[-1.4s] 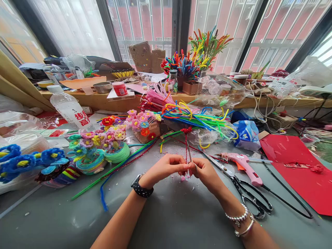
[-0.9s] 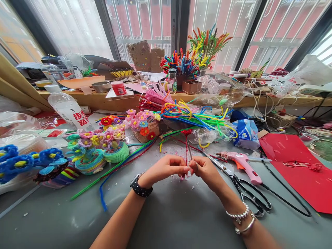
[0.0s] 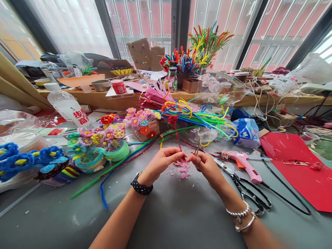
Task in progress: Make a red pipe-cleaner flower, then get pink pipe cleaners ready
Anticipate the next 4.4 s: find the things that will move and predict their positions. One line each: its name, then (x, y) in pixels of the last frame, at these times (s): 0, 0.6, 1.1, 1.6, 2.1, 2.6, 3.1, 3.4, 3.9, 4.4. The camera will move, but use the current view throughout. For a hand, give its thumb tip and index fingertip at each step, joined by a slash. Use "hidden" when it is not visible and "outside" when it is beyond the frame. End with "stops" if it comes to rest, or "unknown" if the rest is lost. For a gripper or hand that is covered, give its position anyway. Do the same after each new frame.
red pipe-cleaner flower: (178, 140) (170, 138) (166, 137) (166, 137) (162, 136) (169, 136) (166, 137) (168, 137) (166, 133) (170, 134)
small metal scissors: (197, 154) (197, 153) (185, 164) (181, 168) (183, 166) (182, 167) (183, 166) (183, 168) (185, 165) (180, 169)
left hand: (185, 155)/(186, 161) (180, 148)/(184, 146) (171, 143)/(175, 143) (172, 143)/(176, 141) (167, 140)/(170, 138) (174, 144)/(178, 143) (171, 143)/(175, 143) (173, 144)/(178, 145) stops
right hand: (190, 157)/(188, 164) (186, 159)/(190, 164) (192, 172)/(181, 182) (186, 179)/(182, 191) (179, 173)/(188, 183) (182, 178)/(184, 187) (184, 175)/(184, 184) (180, 176)/(186, 186) (185, 174)/(185, 182) (175, 180)/(183, 183)

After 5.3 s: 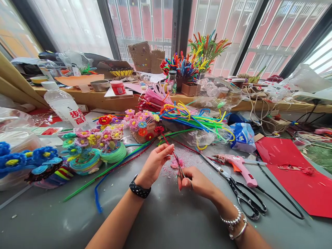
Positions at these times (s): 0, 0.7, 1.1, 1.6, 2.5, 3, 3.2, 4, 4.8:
red pipe-cleaner flower: (165, 140) (165, 138) (161, 139) (168, 140) (168, 139) (169, 140) (167, 140) (156, 150) (178, 181)
small metal scissors: (181, 171) (180, 171) (187, 159) (190, 158) (190, 157) (190, 158) (192, 158) (188, 157) (191, 158)
left hand: (173, 148)/(171, 151) (172, 147)/(170, 149) (168, 143)/(168, 146) (176, 148)/(175, 152) (176, 149)/(174, 153) (177, 148)/(174, 153) (175, 148)/(173, 152) (171, 146)/(171, 146) (185, 163)/(188, 164)
right hand: (184, 182)/(181, 192) (173, 179)/(185, 185) (179, 166)/(180, 178) (180, 165)/(181, 172) (182, 164)/(181, 171) (181, 166)/(179, 170) (182, 166)/(180, 170) (193, 162)/(178, 168) (196, 162)/(187, 179)

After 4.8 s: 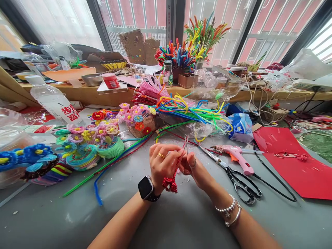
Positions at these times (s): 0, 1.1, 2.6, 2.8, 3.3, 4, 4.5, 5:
red pipe-cleaner flower: (175, 172) (169, 167) (157, 131) (158, 131) (155, 130) (162, 128) stops
small metal scissors: (187, 150) (188, 149) (180, 162) (179, 162) (179, 162) (176, 163) (173, 167) (173, 166)
left hand: (181, 155)/(185, 156) (181, 153)/(180, 153) (166, 137)/(164, 129) (166, 137)/(165, 129) (163, 136)/(161, 127) (165, 136)/(161, 130) stops
right hand: (192, 153)/(184, 170) (192, 151)/(183, 167) (184, 171)/(182, 184) (184, 170)/(182, 185) (176, 170)/(185, 179) (175, 174)/(180, 181) (168, 178)/(176, 181) (170, 177)/(177, 181)

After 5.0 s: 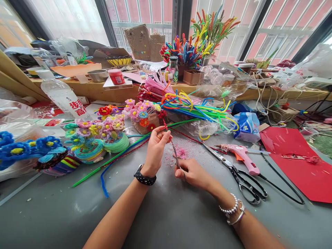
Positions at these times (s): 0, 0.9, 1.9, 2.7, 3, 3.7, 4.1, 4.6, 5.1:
red pipe-cleaner flower: (165, 126) (163, 126) (164, 126) (164, 125) (165, 125) (164, 125) (179, 130) (196, 144) (188, 130)
small metal scissors: (177, 163) (178, 162) (179, 161) (177, 160) (177, 161) (178, 159) (202, 141) (208, 141) (189, 149)
left hand: (169, 133)/(165, 128) (168, 132)/(164, 127) (172, 134)/(170, 130) (171, 134)/(169, 130) (171, 134)/(170, 130) (170, 134)/(169, 129) (181, 140)/(182, 139) (194, 159)/(194, 163) (185, 146)/(187, 154)
right hand: (175, 172)/(180, 178) (170, 169)/(179, 177) (174, 166)/(182, 177) (174, 167)/(178, 178) (174, 167)/(177, 180) (172, 166)/(179, 178) (193, 144)/(193, 155) (197, 141)/(195, 144) (190, 155)/(183, 165)

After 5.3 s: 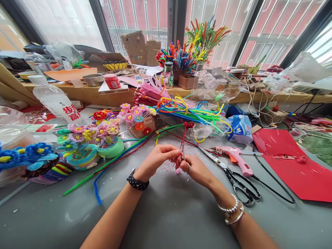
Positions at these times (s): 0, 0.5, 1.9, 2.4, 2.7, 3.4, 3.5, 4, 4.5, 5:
left hand: (181, 153)/(181, 160) (183, 152)/(182, 160) (182, 152)/(179, 156) (183, 153)/(180, 156) (185, 156)/(182, 158) (186, 159)/(184, 162) (185, 159)/(185, 161) (184, 156)/(181, 158) (184, 156)/(181, 159) (186, 159)/(182, 163)
right hand: (182, 163)/(177, 171) (181, 160)/(179, 172) (177, 159)/(182, 170) (178, 160)/(183, 169) (180, 159)/(184, 168) (183, 156)/(187, 167) (183, 155)/(188, 167) (181, 162)/(178, 169) (180, 160)/(180, 170) (181, 158)/(185, 169)

